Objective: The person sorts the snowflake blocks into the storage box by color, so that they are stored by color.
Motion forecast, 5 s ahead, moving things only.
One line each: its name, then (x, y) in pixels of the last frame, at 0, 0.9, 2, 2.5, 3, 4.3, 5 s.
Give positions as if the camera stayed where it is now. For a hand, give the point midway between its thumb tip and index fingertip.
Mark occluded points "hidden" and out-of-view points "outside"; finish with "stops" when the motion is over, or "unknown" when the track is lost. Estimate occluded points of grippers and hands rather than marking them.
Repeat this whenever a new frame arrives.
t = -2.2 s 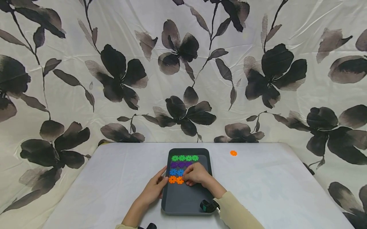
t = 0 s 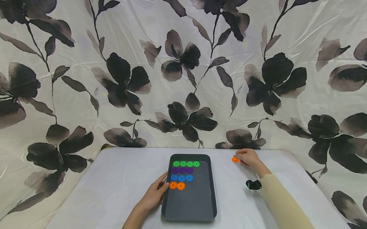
orange snowflake block: (235, 160) (235, 159) (223, 159) (212, 159) (203, 163) (189, 172) (185, 178)
right hand: (229, 154) (229, 159) (216, 155) (205, 155) (196, 159) (183, 168) (180, 173)

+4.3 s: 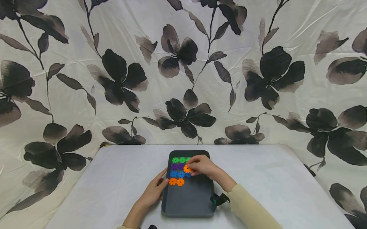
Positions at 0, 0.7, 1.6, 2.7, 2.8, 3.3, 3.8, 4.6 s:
orange snowflake block: (188, 169) (184, 174) (188, 180) stops
right hand: (182, 165) (179, 170) (182, 176) (184, 178) (184, 178) (184, 179) (184, 178) (185, 170)

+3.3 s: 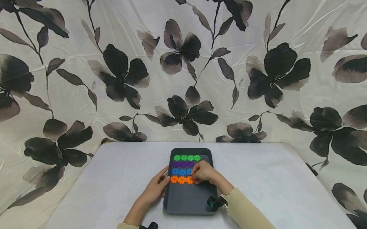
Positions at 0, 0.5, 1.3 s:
right hand: (186, 176) (185, 176) (187, 168)

